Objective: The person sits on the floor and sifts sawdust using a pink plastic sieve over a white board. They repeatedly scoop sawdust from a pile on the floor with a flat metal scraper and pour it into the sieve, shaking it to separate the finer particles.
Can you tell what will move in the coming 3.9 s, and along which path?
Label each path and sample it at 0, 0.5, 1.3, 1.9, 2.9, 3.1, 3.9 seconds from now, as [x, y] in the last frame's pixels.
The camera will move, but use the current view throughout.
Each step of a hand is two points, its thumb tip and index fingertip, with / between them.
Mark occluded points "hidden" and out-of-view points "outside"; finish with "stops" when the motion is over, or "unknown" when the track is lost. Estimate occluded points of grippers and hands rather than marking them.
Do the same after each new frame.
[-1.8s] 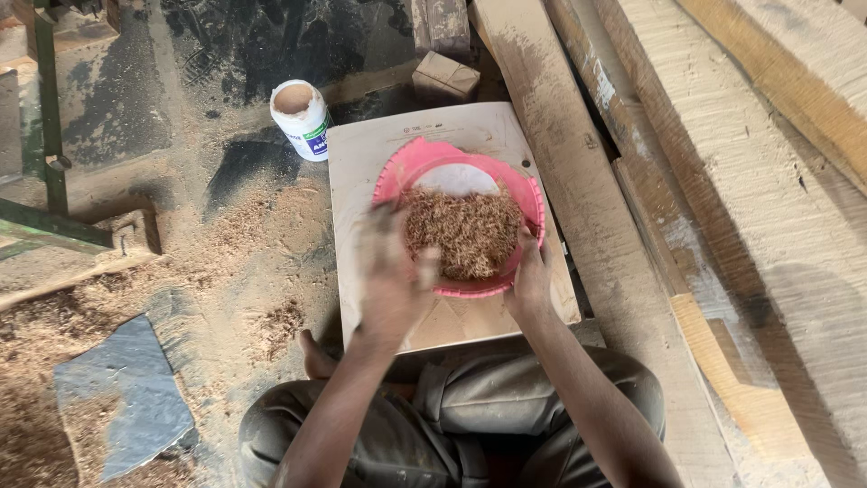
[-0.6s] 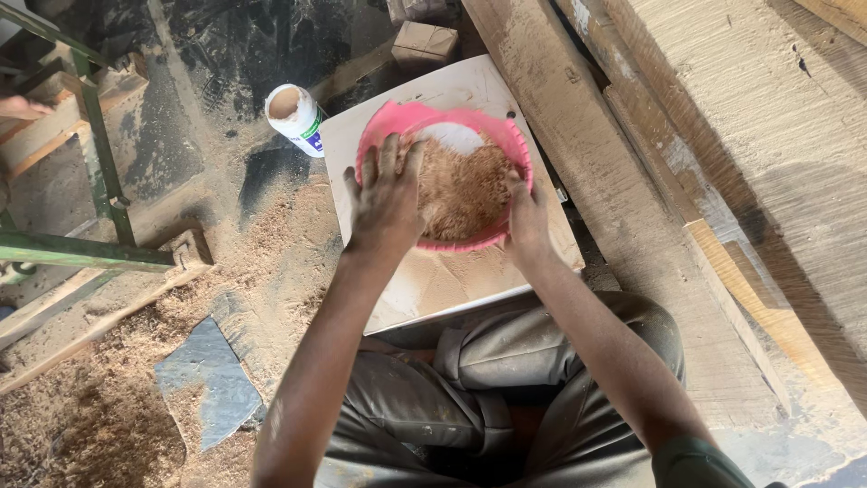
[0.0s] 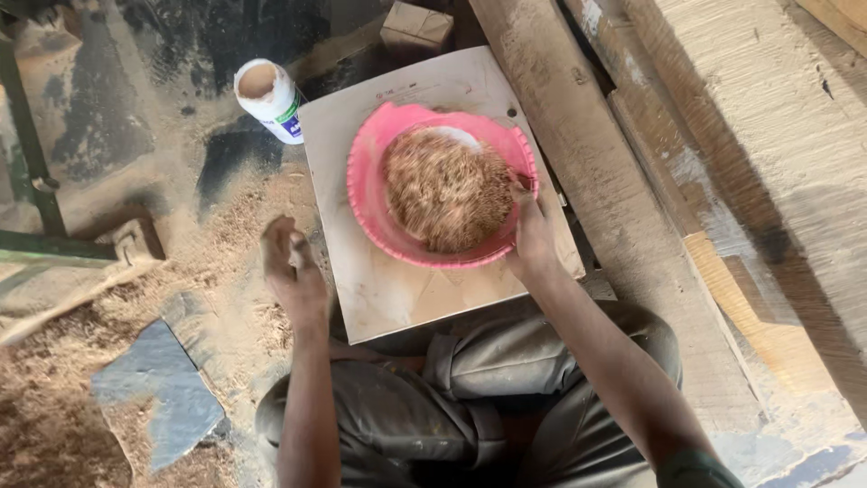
pink plastic sieve: [443, 186] [443, 182] [434, 193] [441, 204] [470, 165] [467, 165] [444, 183]
left hand: [300, 229]/[286, 213] [282, 230]/[276, 210] [482, 224]/[518, 184] [473, 245]/[492, 228] [280, 228]/[261, 214] [280, 232]/[261, 221] [293, 237]/[273, 217]
right hand: [511, 178]/[512, 150] [508, 183]/[519, 167] [518, 186]/[499, 181] [520, 186]/[499, 182] [547, 173]/[537, 157] [535, 179]/[523, 151] [506, 179]/[497, 151]

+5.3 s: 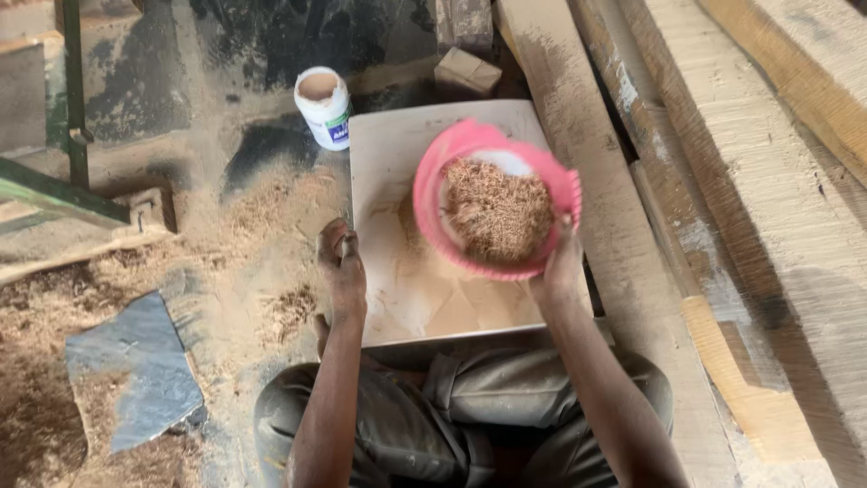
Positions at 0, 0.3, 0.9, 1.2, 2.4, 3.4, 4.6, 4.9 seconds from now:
pink plastic sieve: [496, 201] [459, 196] [226, 242] outside [307, 234] [281, 262] stops
flat grey marbled scraper sheet: [134, 370] [134, 370] [134, 370] [134, 370] [134, 370] [226, 341] [208, 337] [217, 333]
left hand: [350, 234]/[343, 217] [359, 246]/[353, 233] [187, 463]/[163, 456] outside [159, 360]/[158, 359] [218, 334]/[226, 325] outside [134, 392]/[89, 405]
right hand: [565, 208]/[564, 203] [522, 244]/[517, 197] [284, 253]/[259, 215] [46, 458]/outside [338, 225]/[350, 209] [228, 290]/[235, 292] [247, 310]/[269, 284] [260, 307]/[278, 281]

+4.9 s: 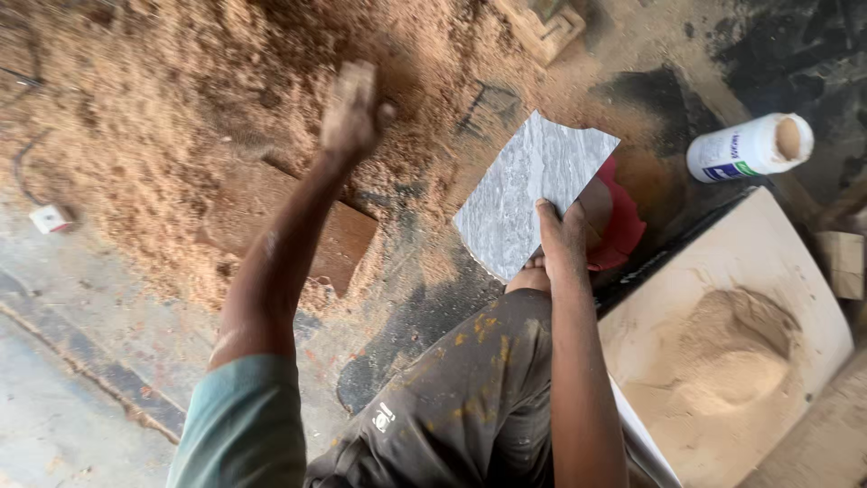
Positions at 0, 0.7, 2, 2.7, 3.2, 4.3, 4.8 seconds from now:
pink plastic sieve: [604, 217] [604, 217] [589, 201] [447, 125] [428, 168] [825, 452] [816, 454]
flat grey marbled scraper sheet: [532, 192] [521, 165] [685, 216] [671, 163] [456, 176] stops
left hand: [391, 101]/[362, 61] [325, 91]/[311, 67] [552, 209]/[541, 190] [398, 171]/[385, 149] [374, 214]/[356, 180] [652, 273]/[672, 248] [656, 276]/[644, 259]
right hand: [541, 208]/[556, 207] [544, 169]/[556, 154] [698, 239]/[722, 225] [659, 196]/[689, 174] [560, 178]/[562, 159] outside outside

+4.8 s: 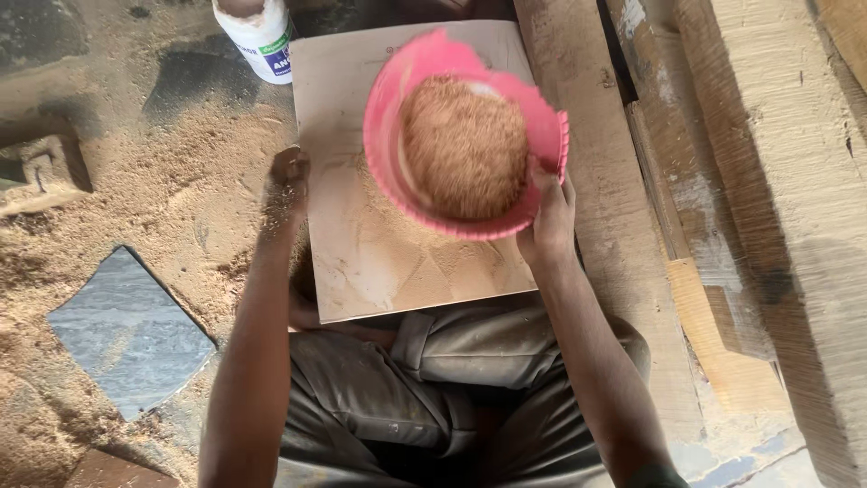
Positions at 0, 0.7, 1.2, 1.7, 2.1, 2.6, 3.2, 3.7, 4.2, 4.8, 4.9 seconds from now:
pink plastic sieve: [465, 136] [444, 150] [432, 149] [429, 163] [460, 135] [468, 130] [442, 148] [457, 138] [443, 152] [425, 178] [454, 140]
left hand: [305, 154]/[297, 148] [286, 148]/[295, 150] [281, 151]/[298, 143] [294, 155]/[303, 150] [287, 157]/[303, 142] [294, 153]/[296, 140] [294, 153]/[304, 142] [297, 144]/[298, 134] [298, 153]/[300, 136] stops
right hand: [535, 171]/[538, 140] [501, 182]/[503, 148] [495, 181]/[490, 152] [502, 184]/[498, 160] [523, 177]/[514, 154] [524, 170]/[522, 143] [500, 180]/[498, 157] [521, 175]/[517, 153] [506, 180]/[499, 147] [505, 183]/[497, 153] [513, 176]/[508, 151]

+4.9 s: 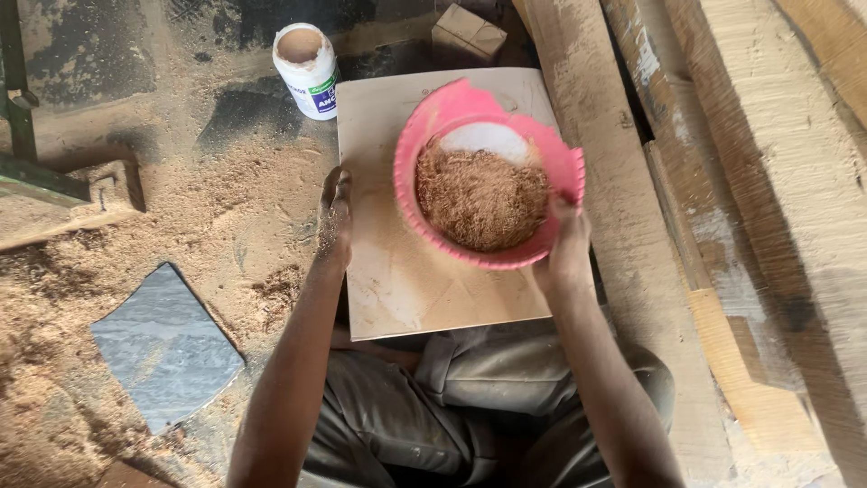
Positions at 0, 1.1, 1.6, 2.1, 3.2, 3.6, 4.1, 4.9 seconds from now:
pink plastic sieve: [488, 175] [454, 213] [441, 197] [452, 213] [490, 195] [474, 220] [481, 205] [480, 203]
left hand: [338, 183]/[337, 168] [337, 177]/[345, 159] [352, 198]/[365, 181] [348, 211]/[375, 192] [316, 190]/[326, 173] [312, 187]/[324, 168] [324, 181]/[341, 164] [329, 192]/[352, 171]
right hand: [543, 208]/[537, 187] [528, 196]/[512, 179] [493, 150]/[486, 135] [515, 167]/[503, 159] [581, 199]/[547, 187] [568, 203]/[544, 190] [578, 207]/[550, 189] [577, 215]/[545, 195]

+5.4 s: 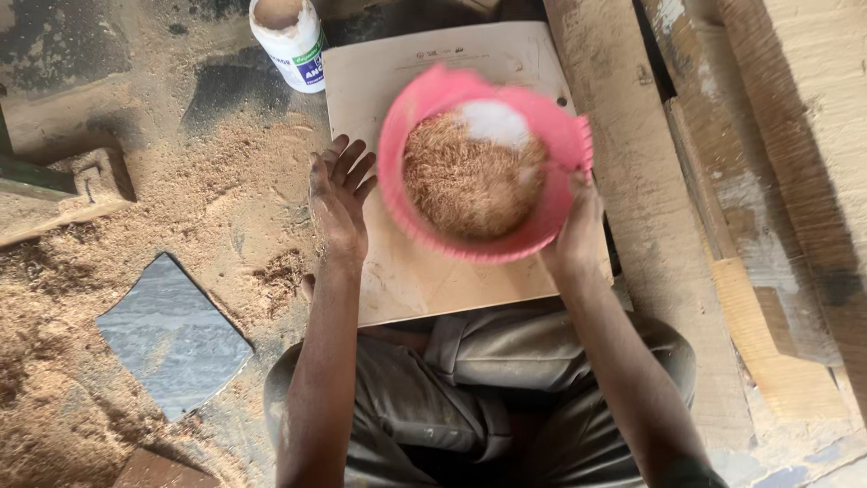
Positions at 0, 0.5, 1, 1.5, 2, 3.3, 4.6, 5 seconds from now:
pink plastic sieve: [484, 164] [495, 155] [503, 146] [512, 138] [511, 141] [470, 184] [433, 172] [429, 145]
left hand: [311, 161]/[340, 142] [315, 159]/[345, 144] [318, 160]/[346, 146] [320, 158]/[351, 146] [334, 160]/[361, 149] [338, 150]/[361, 144] [330, 174]/[353, 152] [331, 180]/[361, 147]
right hand: [587, 181]/[558, 163] [592, 176]/[566, 157] [589, 176]/[564, 151] [589, 187]/[565, 150] [579, 185]/[553, 168] [547, 182]/[531, 167] [499, 132]/[494, 114] [512, 87]/[497, 90]

